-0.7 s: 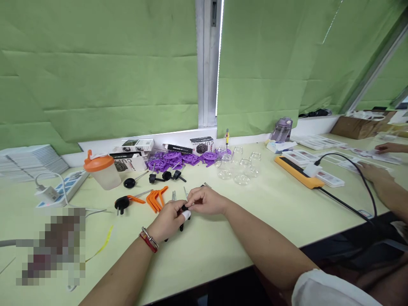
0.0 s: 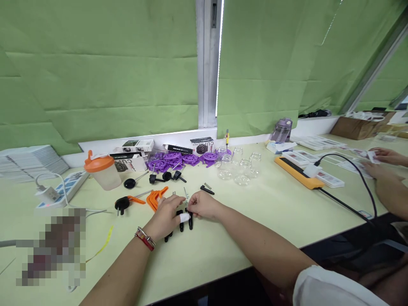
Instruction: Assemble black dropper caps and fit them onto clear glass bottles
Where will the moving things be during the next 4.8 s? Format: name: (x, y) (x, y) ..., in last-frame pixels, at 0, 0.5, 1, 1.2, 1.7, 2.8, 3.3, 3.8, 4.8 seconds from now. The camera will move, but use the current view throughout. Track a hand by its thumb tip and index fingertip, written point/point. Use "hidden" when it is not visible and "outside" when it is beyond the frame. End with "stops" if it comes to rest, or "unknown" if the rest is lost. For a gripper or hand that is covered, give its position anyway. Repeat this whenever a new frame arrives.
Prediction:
black plastic nozzle tube: (207, 190) (207, 190) (205, 188) (205, 191) (192, 197) (192, 213) stops
black plastic nozzle tube: (191, 220) (184, 218) (183, 221) (183, 221) (183, 229) stops
left hand: (187, 215)/(188, 202) (192, 227)/(190, 209) (186, 239)/(189, 210) (184, 237)/(189, 215) (184, 206)/(186, 190) (192, 212)/(185, 221) stops
right hand: (188, 210)/(189, 210) (188, 209)/(190, 209) (209, 195)/(210, 192) (210, 196)/(210, 194) (197, 203)/(196, 202) (205, 189)/(204, 189) (204, 188)/(202, 190) (191, 211)/(189, 210) (212, 175)/(208, 175)

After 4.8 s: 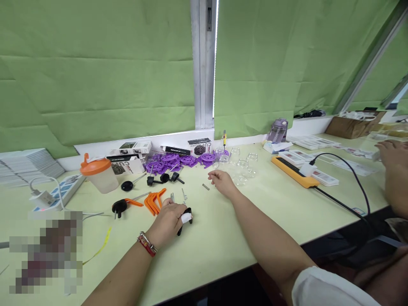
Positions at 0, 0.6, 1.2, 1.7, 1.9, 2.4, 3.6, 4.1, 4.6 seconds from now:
bunch of black plastic nozzle tubes: (169, 230) (169, 230) (169, 230) (169, 230) (169, 230) (169, 230) (173, 228) (179, 228) (198, 215)
small metal spring: (206, 187) (199, 185) (187, 204) hidden hidden hidden hidden hidden hidden
left hand: (191, 214)/(182, 221) (190, 214)/(182, 221) (188, 213)/(183, 221) (187, 214)/(183, 223) (186, 214)/(185, 222) (170, 204)/(176, 203) (172, 251)/(181, 220) unknown
right hand: (210, 176)/(206, 175) (199, 189)/(195, 184) (188, 207)/(185, 202) (193, 217)/(189, 212) (193, 216)/(189, 212) (193, 208)/(192, 203) (187, 238)/(180, 219) (184, 256)/(179, 221) (204, 243)/(197, 211)

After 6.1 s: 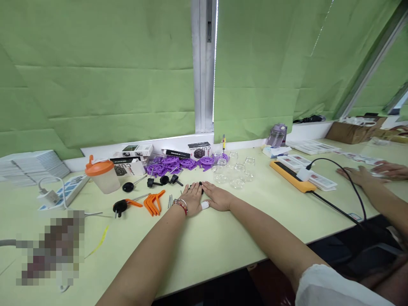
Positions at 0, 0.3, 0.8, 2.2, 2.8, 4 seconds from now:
black and orange lever assembly with metal rod: (122, 206) (122, 206) (122, 206) (123, 205) (150, 189) (163, 194)
black plastic nozzle tube: hidden hidden (208, 187) (208, 188) (210, 189) (179, 207)
left hand: (209, 202)/(202, 187) (208, 201)/(202, 186) (208, 204)/(204, 184) (131, 212)/(128, 197) (155, 186)/(154, 186) (165, 193)/(162, 181)
right hand: (204, 202)/(201, 187) (203, 202)/(201, 184) (206, 193)/(205, 179) (206, 193)/(205, 182) (207, 191)/(206, 187) (178, 210)/(173, 208)

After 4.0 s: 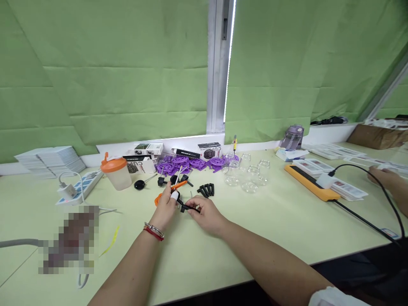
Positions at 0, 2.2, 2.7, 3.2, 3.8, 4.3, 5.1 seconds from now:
black and orange lever assembly with metal rod: (176, 194) (179, 197) (180, 198) (179, 197) (178, 189) (182, 185) (182, 187)
black plastic nozzle tube: (191, 208) (195, 204) (193, 206) (193, 204) (191, 201) stops
left hand: (177, 192)/(173, 180) (185, 202)/(183, 191) (187, 204)/(184, 191) (188, 203)/(184, 190) (184, 194)/(175, 184) (186, 193)/(179, 180) (187, 195)/(180, 181)
right hand: (190, 211)/(185, 208) (195, 206)/(191, 206) (194, 209)/(193, 208) (194, 208)/(193, 207) (191, 205)/(191, 204) (193, 203)/(192, 201) (192, 204)/(193, 201)

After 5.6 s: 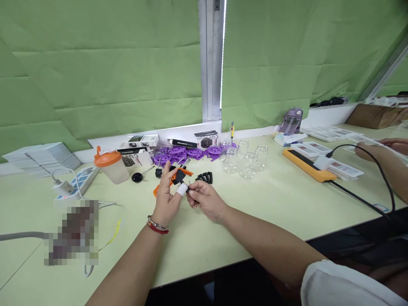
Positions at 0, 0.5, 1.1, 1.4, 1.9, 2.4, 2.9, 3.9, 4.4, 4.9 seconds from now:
black and orange lever assembly with metal rod: (178, 176) (181, 175) (183, 176) (183, 177) (183, 179) (165, 185) (175, 202) (181, 210) stops
black plastic nozzle tube: (191, 196) (190, 200) (194, 203) (194, 203) (193, 203) hidden hidden hidden hidden hidden
small metal screw: hidden hidden hidden hidden hidden (192, 194) (190, 196) (184, 198) hidden hidden
left hand: (185, 185)/(180, 169) (202, 213)/(182, 168) (202, 212)/(184, 168) (204, 213)/(186, 168) (201, 209)/(187, 171) (168, 193)/(166, 168) (174, 186)/(183, 186) (185, 192)/(187, 198) stops
right hand: (188, 192)/(191, 191) (189, 196)/(191, 193) (190, 194)/(192, 193) (189, 194)/(192, 193) (189, 194)/(191, 194) (196, 182)/(194, 183) (192, 197)/(188, 198) (186, 197)/(184, 200) stops

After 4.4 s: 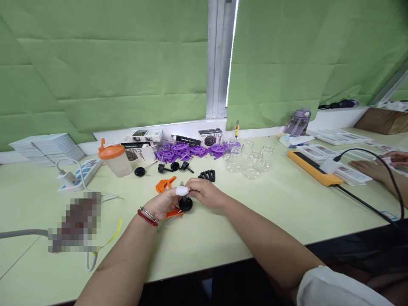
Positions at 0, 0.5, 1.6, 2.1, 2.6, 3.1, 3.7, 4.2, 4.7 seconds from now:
left hand: (189, 188)/(190, 195) (189, 189)/(189, 196) (189, 190)/(191, 195) (189, 189)/(191, 195) (189, 189)/(191, 194) (189, 189)/(192, 194) (189, 189)/(191, 194) (189, 187)/(188, 194) (182, 180)/(193, 191)
right hand: (187, 194)/(186, 197) (187, 196)/(186, 196) (187, 201)/(187, 197) (188, 202)/(188, 196) (188, 202)/(190, 198) (187, 202)/(190, 198) (187, 202)/(190, 198) (187, 201)/(186, 196) (188, 195)/(186, 188)

